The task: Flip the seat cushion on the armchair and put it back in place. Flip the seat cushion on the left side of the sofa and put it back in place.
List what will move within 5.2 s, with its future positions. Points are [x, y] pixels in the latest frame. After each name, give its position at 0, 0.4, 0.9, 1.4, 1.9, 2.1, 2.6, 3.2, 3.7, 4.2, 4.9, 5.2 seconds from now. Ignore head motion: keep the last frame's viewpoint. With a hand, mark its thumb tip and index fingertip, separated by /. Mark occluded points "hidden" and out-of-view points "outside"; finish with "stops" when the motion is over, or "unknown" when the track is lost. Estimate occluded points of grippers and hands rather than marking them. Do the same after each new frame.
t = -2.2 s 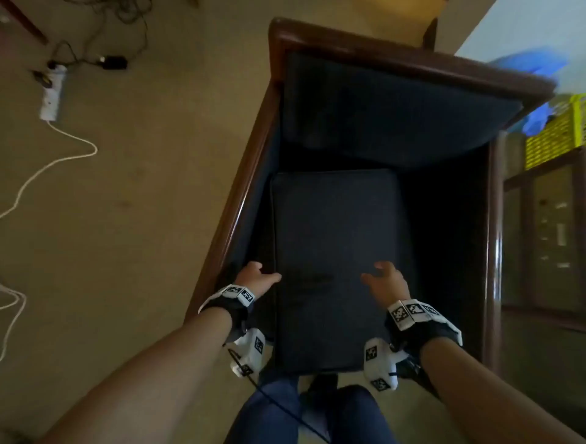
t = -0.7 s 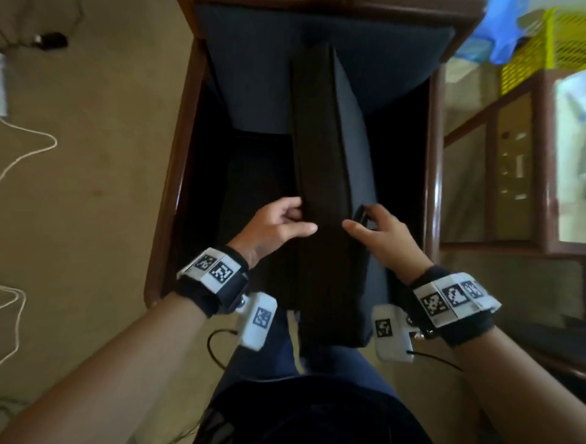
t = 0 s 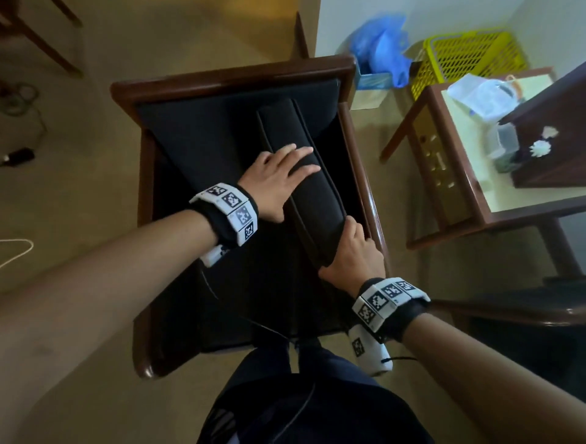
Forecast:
dark grey cushion: [307, 197] [261, 258] [242, 273] [247, 273] [254, 289] [255, 273] [242, 181] [246, 162] [240, 133] [227, 140] hidden hidden
left hand: [281, 213]/[313, 163] [223, 266]/[252, 219] [213, 310]/[196, 259] [140, 265]/[128, 261] [130, 280]/[142, 299] [133, 273]/[140, 281] [127, 179]/[132, 183] [140, 152]/[143, 159] [143, 125]/[125, 121] unknown
right hand: [319, 270]/[347, 217] [314, 309]/[307, 254] [294, 284]/[262, 230] [333, 234]/[342, 214] [356, 233]/[365, 246] [359, 225]/[363, 231] [350, 142]/[350, 143] [335, 126]/[345, 131] [320, 119]/[325, 110] unknown

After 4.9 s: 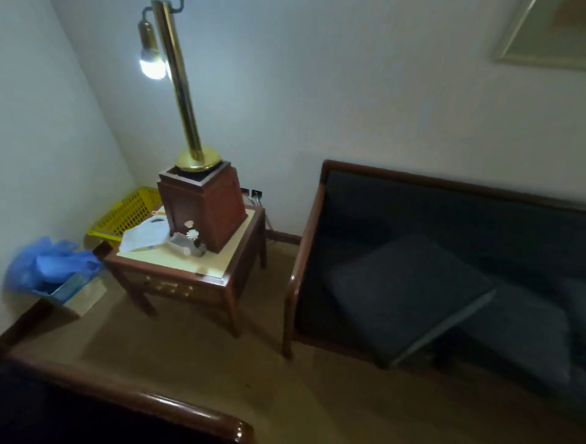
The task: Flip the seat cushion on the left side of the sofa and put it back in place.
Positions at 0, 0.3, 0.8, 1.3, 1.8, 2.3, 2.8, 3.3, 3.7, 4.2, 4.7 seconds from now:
dark grey cushion: [407, 295] [407, 295] [407, 295] [407, 295] [406, 303] [410, 282] [413, 233] [401, 229] [440, 211] [444, 217] [391, 217]

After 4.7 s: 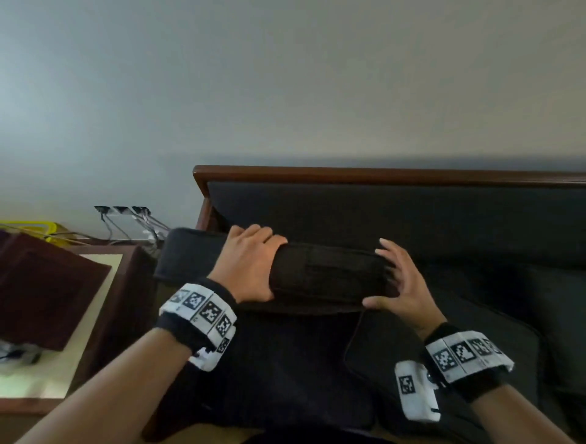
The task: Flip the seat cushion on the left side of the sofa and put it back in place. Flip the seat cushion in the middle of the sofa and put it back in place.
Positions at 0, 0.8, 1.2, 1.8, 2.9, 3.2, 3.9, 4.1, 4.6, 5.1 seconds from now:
dark grey cushion: [284, 275] [318, 267] [350, 290] [310, 263] [295, 223] stops
dark grey cushion: [430, 352] [430, 352] [430, 352] [430, 352] [430, 352] [430, 352] [430, 352] [430, 352] [430, 352] [480, 335]
left hand: [274, 299]/[281, 246] [297, 284]/[265, 229] [310, 319]/[317, 254] [298, 269]/[299, 243] unknown
right hand: [365, 308]/[375, 242] [402, 253]/[406, 241] [445, 278]/[448, 267] [415, 267]/[430, 254] unknown

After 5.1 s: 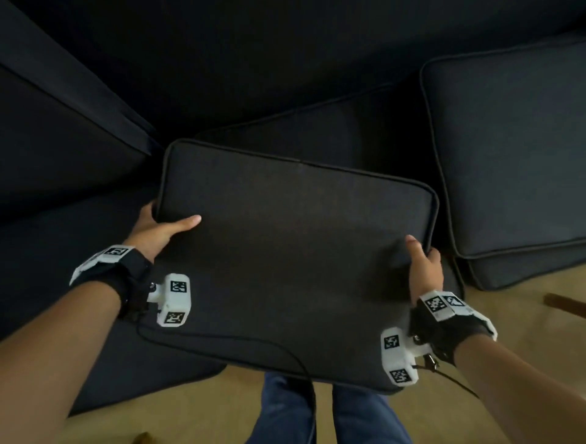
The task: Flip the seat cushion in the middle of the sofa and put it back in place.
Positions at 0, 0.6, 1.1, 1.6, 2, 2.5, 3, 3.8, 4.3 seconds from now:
dark grey cushion: [293, 265] [269, 307] [301, 282] [322, 277] [336, 293] [236, 296] [146, 253] [407, 195] [402, 205]
left hand: [204, 217]/[174, 205] outside/[72, 308] outside/[27, 341] outside/[47, 386] outside/[110, 363] outside unknown
right hand: [404, 232]/[422, 248] [555, 227]/[481, 234] outside outside/[244, 271] outside/[37, 326] unknown

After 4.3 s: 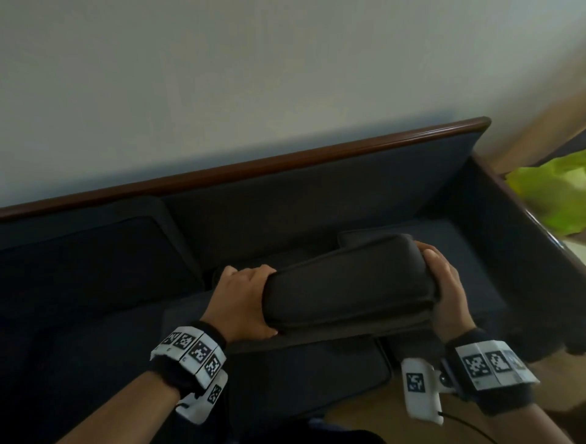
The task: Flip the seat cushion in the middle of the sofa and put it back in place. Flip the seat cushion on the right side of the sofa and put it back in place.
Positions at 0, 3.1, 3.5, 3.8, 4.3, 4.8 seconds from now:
dark grey cushion: [320, 293] [273, 219] stops
dark grey cushion: [453, 252] [453, 252] [453, 252] [453, 252] [453, 252] [435, 257]

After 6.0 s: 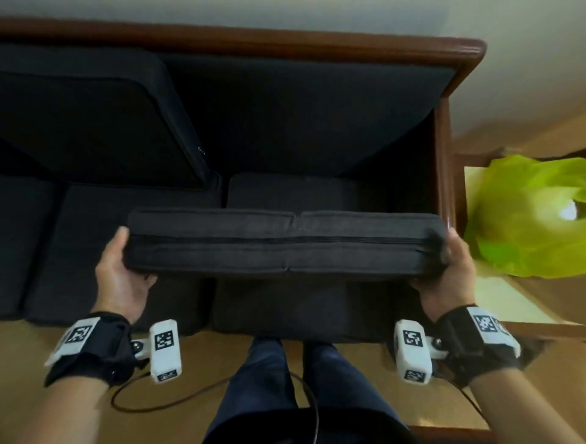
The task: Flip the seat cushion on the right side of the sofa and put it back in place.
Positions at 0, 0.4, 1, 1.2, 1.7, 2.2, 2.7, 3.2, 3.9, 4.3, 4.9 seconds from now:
dark grey cushion: [288, 244] [290, 249] [296, 286] [287, 295] [211, 278] [202, 255] [210, 255] [247, 265] [296, 257] [278, 262] [276, 270]
left hand: [130, 227]/[150, 223] [166, 242]/[155, 246] [146, 296]/[148, 269] [131, 323]/[136, 285] [90, 344]/[95, 236] [177, 312]/[167, 222] [107, 314]/[10, 220] [187, 321]/[152, 212] [257, 293]/[265, 222] [281, 294]/[272, 226] [163, 234]/[156, 226]
right hand: [442, 231]/[423, 230] [382, 232]/[427, 229] [187, 314]/[183, 253] [190, 312]/[190, 266] [162, 348]/[185, 249] [218, 241]/[255, 203] [283, 212]/[292, 204] [158, 244]/[189, 217] [420, 265]/[430, 232] [356, 253]/[390, 243] [390, 265]/[416, 266]

